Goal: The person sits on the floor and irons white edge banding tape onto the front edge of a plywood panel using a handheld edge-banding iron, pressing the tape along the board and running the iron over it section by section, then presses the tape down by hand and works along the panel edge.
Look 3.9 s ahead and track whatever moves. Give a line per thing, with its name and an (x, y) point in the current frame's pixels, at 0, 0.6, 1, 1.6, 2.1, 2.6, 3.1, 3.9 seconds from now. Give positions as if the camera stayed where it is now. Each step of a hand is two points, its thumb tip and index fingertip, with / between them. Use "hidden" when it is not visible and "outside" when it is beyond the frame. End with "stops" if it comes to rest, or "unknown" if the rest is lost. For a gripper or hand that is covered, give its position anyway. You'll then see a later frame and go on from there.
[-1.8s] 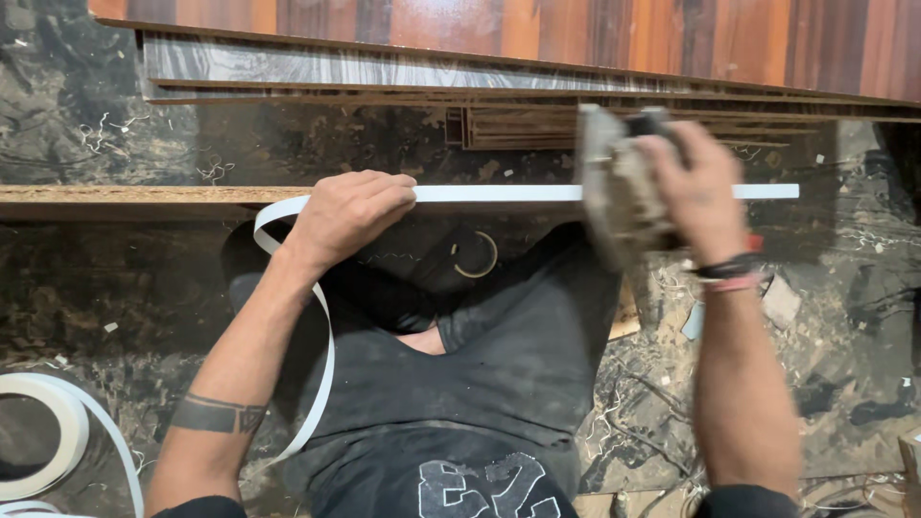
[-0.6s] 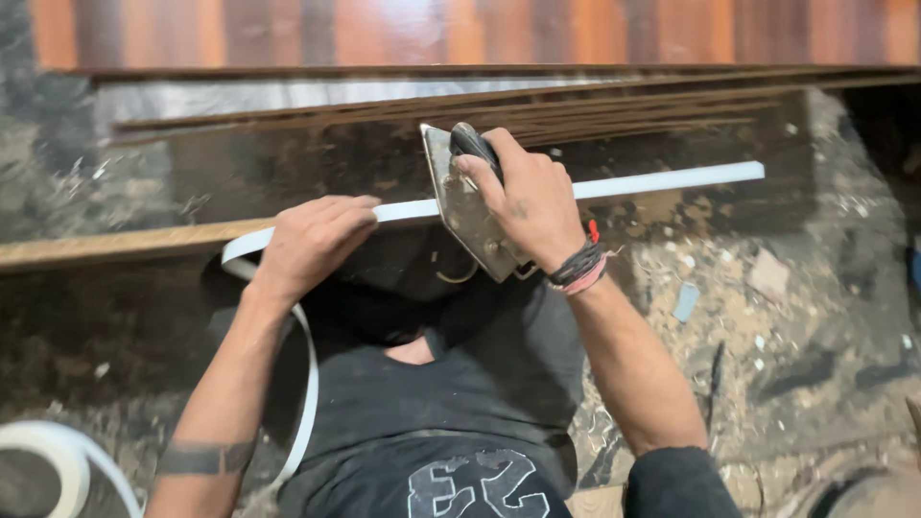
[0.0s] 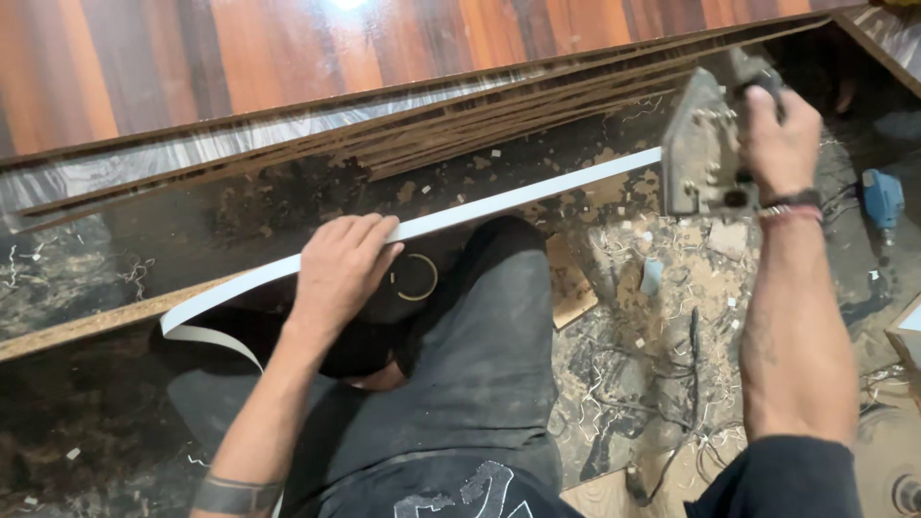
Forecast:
metal iron with black handle: (717, 144) (578, 288) stops
long laminated plywood panel: (360, 250) (327, 258) (361, 240) (363, 246) (359, 242) (326, 256) (305, 264) (347, 252)
white edge banding tape: (403, 230) (352, 237) (393, 224) (396, 229) (390, 223) (370, 230) (319, 246) (363, 238)
left hand: (399, 250)/(392, 221) (389, 240)/(385, 221) (388, 238)/(381, 216) (388, 240)/(381, 218) (381, 238)/(373, 219) (361, 242)/(347, 224) stops
right hand: (754, 89)/(748, 111) (583, 259)/(590, 256) (674, 139)/(671, 129) (633, 105)/(629, 135) (465, 193)/(452, 166) (610, 117)/(612, 84) (336, 228)/(317, 176) (654, 65)/(610, 90)

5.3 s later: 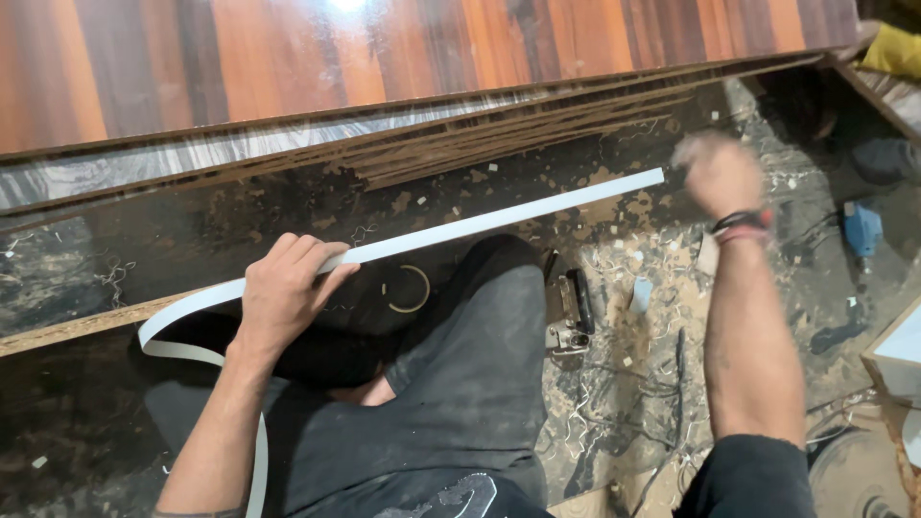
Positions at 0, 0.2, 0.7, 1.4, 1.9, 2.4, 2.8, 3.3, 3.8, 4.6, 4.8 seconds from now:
metal iron with black handle: (571, 311) (571, 311) (571, 311) (571, 311) (571, 311) (571, 311) (571, 311) (571, 311) (571, 311) (628, 300) (645, 226)
long laminated plywood panel: (338, 270) (340, 267) (332, 269) (273, 285) (225, 300) (336, 255) (336, 250) (402, 232) (407, 254) (417, 236) (410, 237)
white edge banding tape: (360, 255) (363, 254) (355, 253) (313, 264) (271, 270) (191, 272) (92, 298) (182, 283) (400, 244) (415, 226) (411, 227)
left hand: (354, 267)/(342, 249) (355, 268)/(344, 249) (351, 266)/(341, 249) (353, 263)/(334, 250) (266, 293)/(245, 273) (99, 306)/(107, 296) outside (55, 268)/(53, 250) (498, 237)/(498, 220) (524, 207)/(509, 200) (524, 205)/(508, 201)
right hand: (694, 144)/(685, 145) (719, 89)/(688, 111) (361, 224)/(366, 187) (391, 238)/(355, 195) (335, 270)/(331, 246) (566, 191)/(567, 179) (539, 199)/(543, 188) (518, 210)/(518, 193) (600, 240)/(611, 226) (657, 264)/(657, 270) (691, 185)/(686, 186)

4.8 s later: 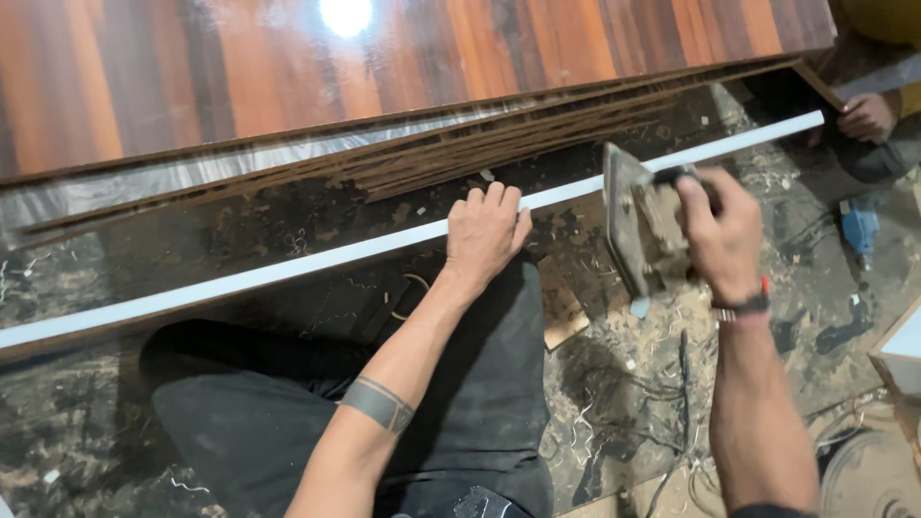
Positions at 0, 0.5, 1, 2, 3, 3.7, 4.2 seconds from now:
metal iron with black handle: (645, 223) (565, 192) (523, 198) (389, 229) (506, 192) (368, 231) (607, 167)
long laminated plywood panel: (417, 245) (405, 248) (392, 253) (363, 257) (377, 248) (345, 255) (382, 247)
white edge banding tape: (417, 235) (401, 238) (343, 254) (241, 276) (352, 242) (290, 259) (330, 249)
left hand: (527, 209)/(510, 206) (507, 219)/(487, 214) (446, 236)/(428, 229) (353, 261)/(340, 244) (341, 260)/(333, 240) (269, 275)/(256, 261) (269, 275)/(258, 264)
right hand: (687, 183)/(682, 185) (577, 130)/(587, 139) (535, 147)/(545, 151) (389, 169)/(410, 168) (525, 136)/(532, 140) (374, 179)/(390, 170) (639, 108)/(634, 122)

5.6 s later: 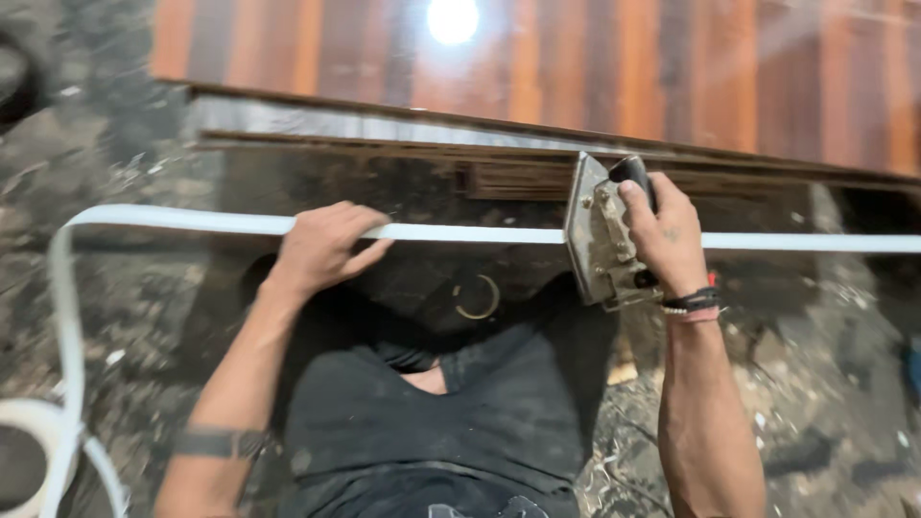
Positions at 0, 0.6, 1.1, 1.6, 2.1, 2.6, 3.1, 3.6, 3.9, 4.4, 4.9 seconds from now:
metal iron with black handle: (607, 230) (497, 231) (789, 266) (635, 358) (628, 345) stops
white edge banding tape: (432, 233) (427, 236) (504, 236) (520, 244) (462, 240) (389, 238) (433, 241) (470, 242) (482, 240) (464, 247) (455, 243)
right hand: (624, 184)/(628, 194) (493, 191)/(497, 185) (814, 236)/(801, 258) (620, 323)/(630, 337) (687, 217)/(681, 215) (372, 214)/(362, 166) (576, 193)/(579, 203) (625, 206)/(620, 204) (358, 260)/(361, 193) (605, 226)/(598, 215) (664, 199)/(664, 210)

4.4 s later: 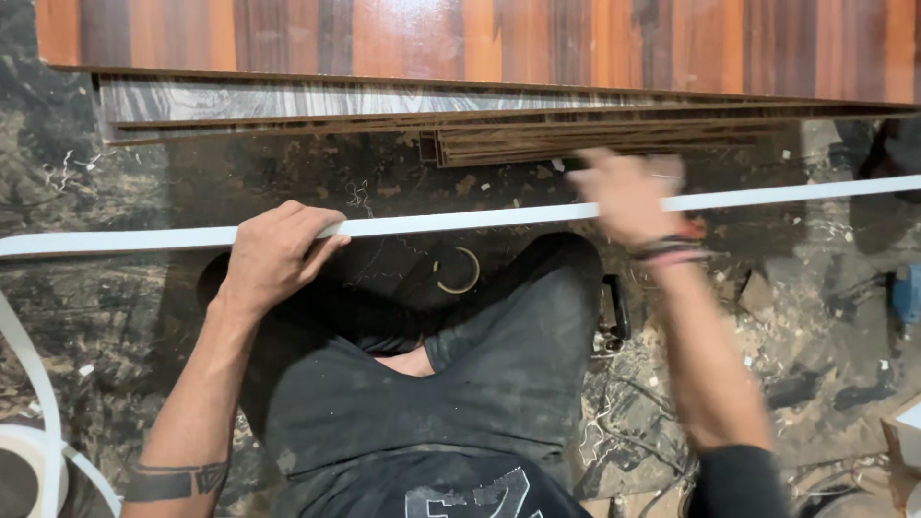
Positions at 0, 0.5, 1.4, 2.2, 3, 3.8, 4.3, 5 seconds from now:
metal iron with black handle: (612, 311) (612, 311) (612, 311) (604, 309) (713, 244) (539, 214) (696, 188) (368, 248)
long laminated plywood panel: (475, 230) (473, 227) (488, 228) (650, 199) (648, 219) (615, 224) (620, 222) (529, 243)
white edge banding tape: (432, 223) (422, 220) (356, 224) (471, 179) (455, 226) (447, 229) (448, 230) (329, 246)
left hand: (345, 239)/(337, 222) (344, 235)/(337, 217) (299, 238)/(286, 216) (438, 196)/(431, 172) (431, 237)/(424, 220) (430, 242)/(425, 223) (430, 245)/(425, 226) (333, 254)/(320, 238)
right hand: (581, 186)/(574, 174) (643, 151)/(644, 162) (426, 231)/(428, 209) (597, 281)/(617, 274) (762, 200)/(752, 212) (550, 171)/(551, 162) (726, 144)/(723, 152) (360, 195)/(375, 180)

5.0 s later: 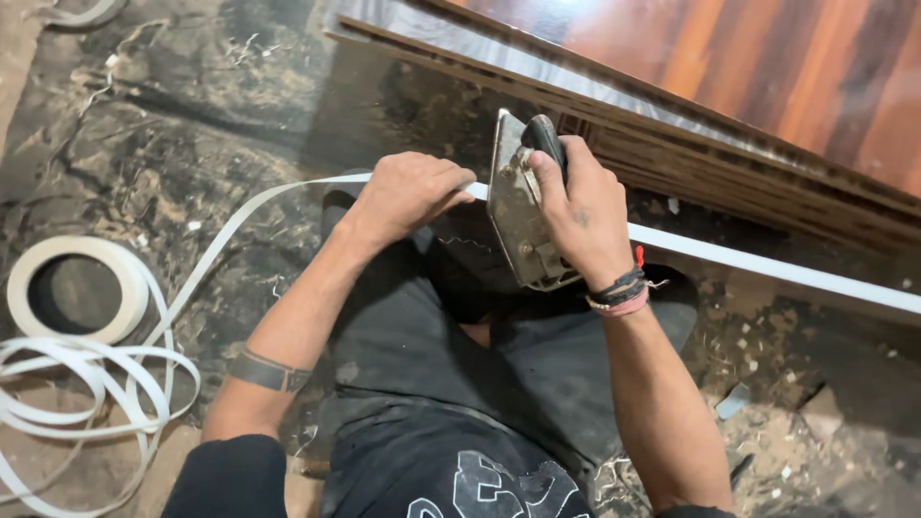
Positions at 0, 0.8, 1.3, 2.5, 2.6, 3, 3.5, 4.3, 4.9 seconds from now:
metal iron with black handle: (532, 201) (824, 271) (539, 208) (479, 197) (479, 199) (481, 197) (502, 197) (783, 365) (683, 375)
long laminated plywood panel: (669, 258) (702, 261) (669, 262) (663, 265) (670, 264) (670, 264) (684, 264) (728, 266) (725, 266)
white edge banding tape: (478, 191) (511, 199) (482, 192) (437, 195) (429, 179) (651, 241) (651, 241) (732, 252) (727, 252)
left hand: (470, 201)/(465, 183) (467, 200)/(466, 181) (467, 199)/(466, 179) (470, 199)/(478, 171) (426, 185)/(435, 161) (398, 173)/(394, 131) (456, 203)/(465, 161) (527, 236)/(549, 197) (536, 220)/(543, 202)
right hand: (537, 153)/(547, 146) (889, 245)/(880, 250) (560, 163)/(572, 158) (513, 142)/(531, 142) (512, 142)/(531, 141) (509, 145)/(527, 140) (529, 154)/(543, 145) (813, 365)/(818, 385) (697, 336)/(710, 338)

